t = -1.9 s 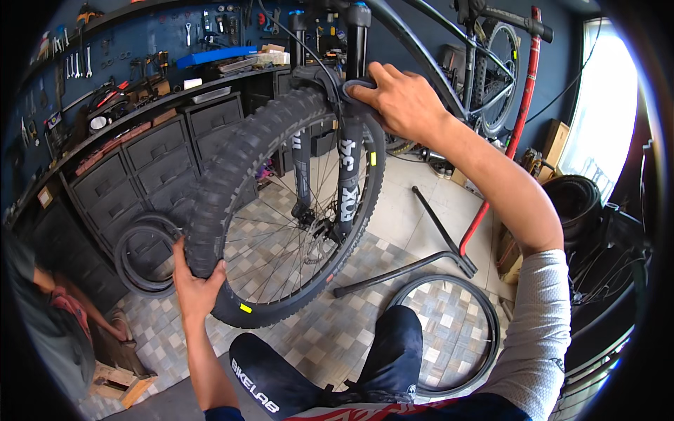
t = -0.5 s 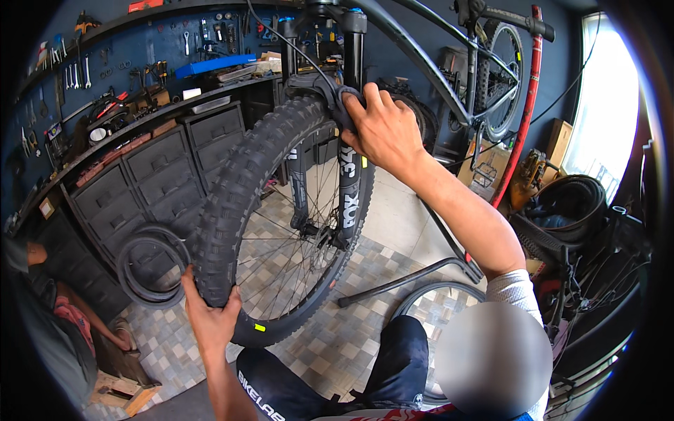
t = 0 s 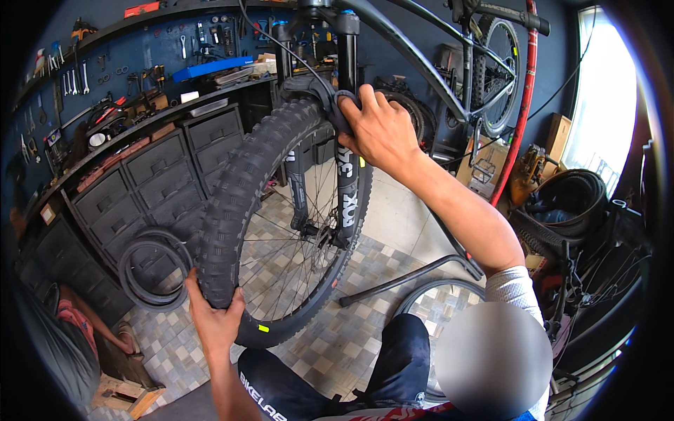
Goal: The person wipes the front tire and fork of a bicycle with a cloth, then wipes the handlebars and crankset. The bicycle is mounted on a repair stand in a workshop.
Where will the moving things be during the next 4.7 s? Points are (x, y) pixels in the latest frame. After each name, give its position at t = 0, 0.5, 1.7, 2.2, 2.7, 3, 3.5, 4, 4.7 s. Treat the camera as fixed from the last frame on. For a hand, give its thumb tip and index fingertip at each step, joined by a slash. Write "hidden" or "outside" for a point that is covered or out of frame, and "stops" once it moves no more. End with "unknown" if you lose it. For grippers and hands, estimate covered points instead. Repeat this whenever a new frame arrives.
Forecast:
dark grey cloth: (340, 109) (341, 108) (339, 110) (338, 110) (337, 106) (338, 106) (335, 109) (337, 112) (395, 142)
right hand: (349, 137)/(350, 104) (347, 136)/(350, 103) (343, 136)/(350, 107) (344, 137)/(348, 107) (342, 135)/(348, 106) (342, 137)/(348, 103) (341, 137)/(346, 107) (339, 140)/(346, 105) (392, 123)/(392, 107)

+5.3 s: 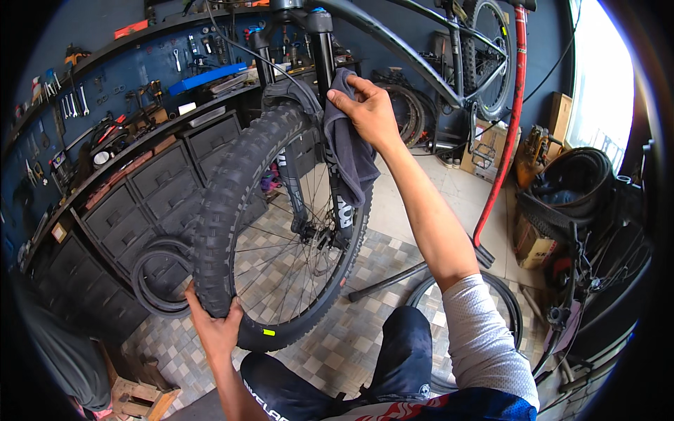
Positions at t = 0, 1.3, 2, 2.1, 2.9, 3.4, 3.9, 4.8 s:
dark grey cloth: (350, 142) (344, 133) (343, 132) (345, 135) (333, 254) (297, 261) (226, 71) (253, 90)
bicycle front wheel with knobby tire: (282, 225) (283, 230) (286, 231) (284, 232) (356, 232) (360, 223) (363, 219) (351, 203)
left hand: (235, 303)/(200, 278) (243, 314)/(203, 287) (242, 308)/(204, 284) (243, 311)/(204, 286) (370, 388)/(369, 324) (215, 250)/(227, 246) (238, 77)/(227, 64) (254, 81)/(243, 65)
right hand: (332, 97)/(346, 82) (336, 101)/(342, 83) (329, 104)/(334, 85) (338, 111)/(332, 83) (348, 292)/(335, 223) (355, 323)/(325, 304) (405, 307)/(414, 268) (377, 317)/(384, 296)

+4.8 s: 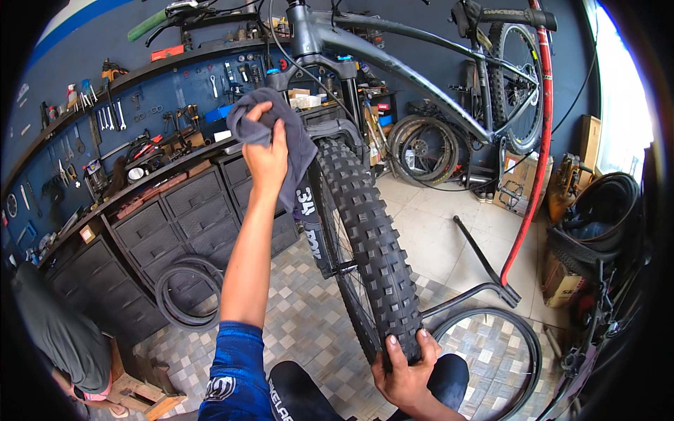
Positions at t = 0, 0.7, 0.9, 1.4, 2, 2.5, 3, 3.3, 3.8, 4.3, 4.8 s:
dark grey cloth: (278, 132) (308, 133) (306, 117) (285, 145) (291, 131) (266, 129) (285, 120) (308, 147) (252, 178) (319, 137) (286, 271)
bicycle front wheel with knobby tire: (369, 247) (372, 261) (370, 259) (365, 253) (366, 252) (361, 254) (360, 253) (366, 265) (370, 259) (375, 262) (375, 267)
left hand: (279, 123)/(268, 106) (291, 139)/(280, 148) (284, 107)/(266, 120) (280, 121)/(281, 117) (280, 110)/(280, 101) (265, 112)/(274, 110) (287, 118)/(281, 108) (287, 153)/(292, 145) (240, 184)/(243, 145) (293, 143)/(295, 132) (272, 276)/(270, 267)
right hand: (384, 358)/(390, 340) (399, 372)/(408, 357) (398, 375)/(408, 365) (397, 367)/(404, 355) (398, 369)/(405, 356) (395, 369)/(400, 360) (392, 371)/(399, 369) (402, 374)/(409, 365) (403, 374)/(418, 364) (405, 372)/(421, 357) (401, 393)/(444, 348)

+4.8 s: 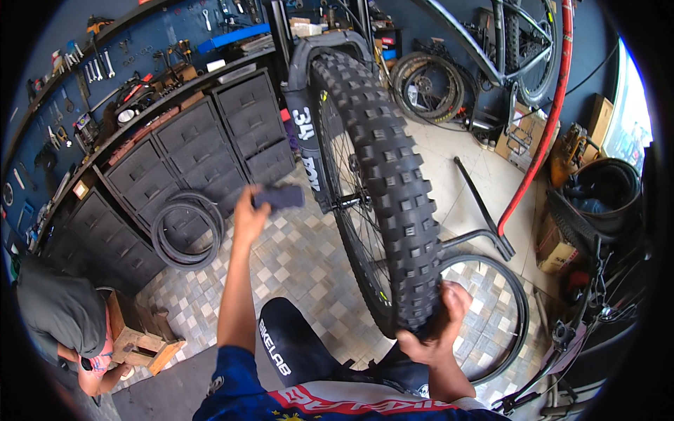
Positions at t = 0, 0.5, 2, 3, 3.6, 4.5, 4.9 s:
dark grey cloth: (280, 197) (354, 338) (329, 310) (337, 306) (329, 300) (369, 305) (371, 277)
bicycle front wheel with knobby tire: (374, 195) (284, 194) (285, 205) (279, 213) (279, 211) (279, 209) (282, 206)
left hand: (266, 203)/(263, 193) (343, 342)/(347, 333) (253, 299)/(228, 286) (259, 311)/(240, 302) (266, 313)/(250, 303) (267, 307)/(251, 297) (271, 314)/(253, 300)
right hand: (399, 336)/(447, 289) (368, 339)/(358, 320) (314, 301)/(311, 288) (322, 306)/(318, 286) (321, 298)/(315, 280) (366, 291)/(371, 296) (380, 278)/(375, 275)

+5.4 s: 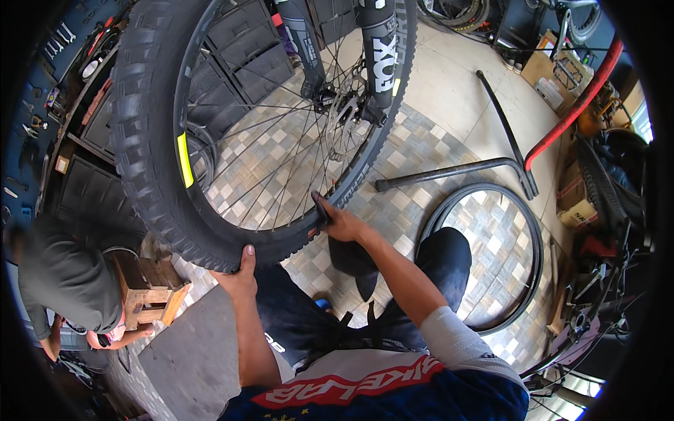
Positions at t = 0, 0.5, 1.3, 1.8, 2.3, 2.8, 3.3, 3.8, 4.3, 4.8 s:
dark grey cloth: (350, 253) (361, 233) (350, 233) (380, 237) (325, 241) (330, 263) (336, 253) (362, 226) (348, 230) (380, 228)
left hand: (250, 246)/(224, 236) (242, 240)/(216, 232) (249, 246)/(220, 233) (246, 245)/(220, 235) (261, 249)/(243, 238) (264, 249)/(245, 238) (271, 260)/(249, 247) (255, 246)/(234, 243) (258, 248)/(242, 242) (263, 249)/(246, 240)
right hand: (327, 229)/(320, 193) (338, 231)/(325, 198) (339, 211)/(330, 185) (367, 218)/(360, 195) (329, 236)/(320, 202) (331, 251)/(326, 214) (340, 244)/(333, 209) (346, 228)/(335, 196) (347, 221)/(339, 189) (348, 221)/(340, 193)

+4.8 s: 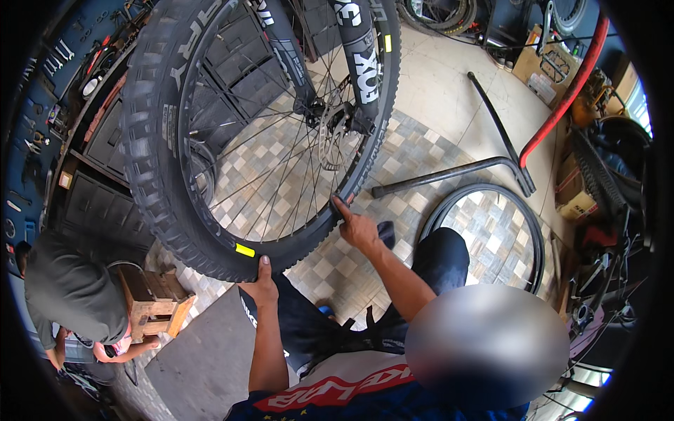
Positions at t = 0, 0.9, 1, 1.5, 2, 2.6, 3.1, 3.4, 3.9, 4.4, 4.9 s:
dark grey cloth: (377, 234) (358, 221) (361, 223) (341, 253) (349, 248) (368, 237) (358, 230) (392, 215) (359, 214) (358, 239) (342, 282)
left hand: (263, 258)/(246, 250) (263, 257)/(246, 247) (267, 259)/(250, 249) (250, 258)/(229, 250) (251, 260)/(228, 251) (253, 263)/(227, 254) (251, 264)/(227, 254) (248, 261)/(228, 251) (255, 264)/(232, 254) (264, 267)/(245, 256) (262, 266)/(242, 256)
right hand: (345, 228)/(336, 201) (338, 232)/(323, 205) (337, 230)/(321, 206) (338, 232)/(330, 201) (338, 229)/(325, 200) (366, 223)/(352, 205) (353, 209)/(336, 188) (384, 214)/(369, 193) (346, 225)/(344, 196) (333, 232)/(320, 202) (327, 250)/(314, 220)

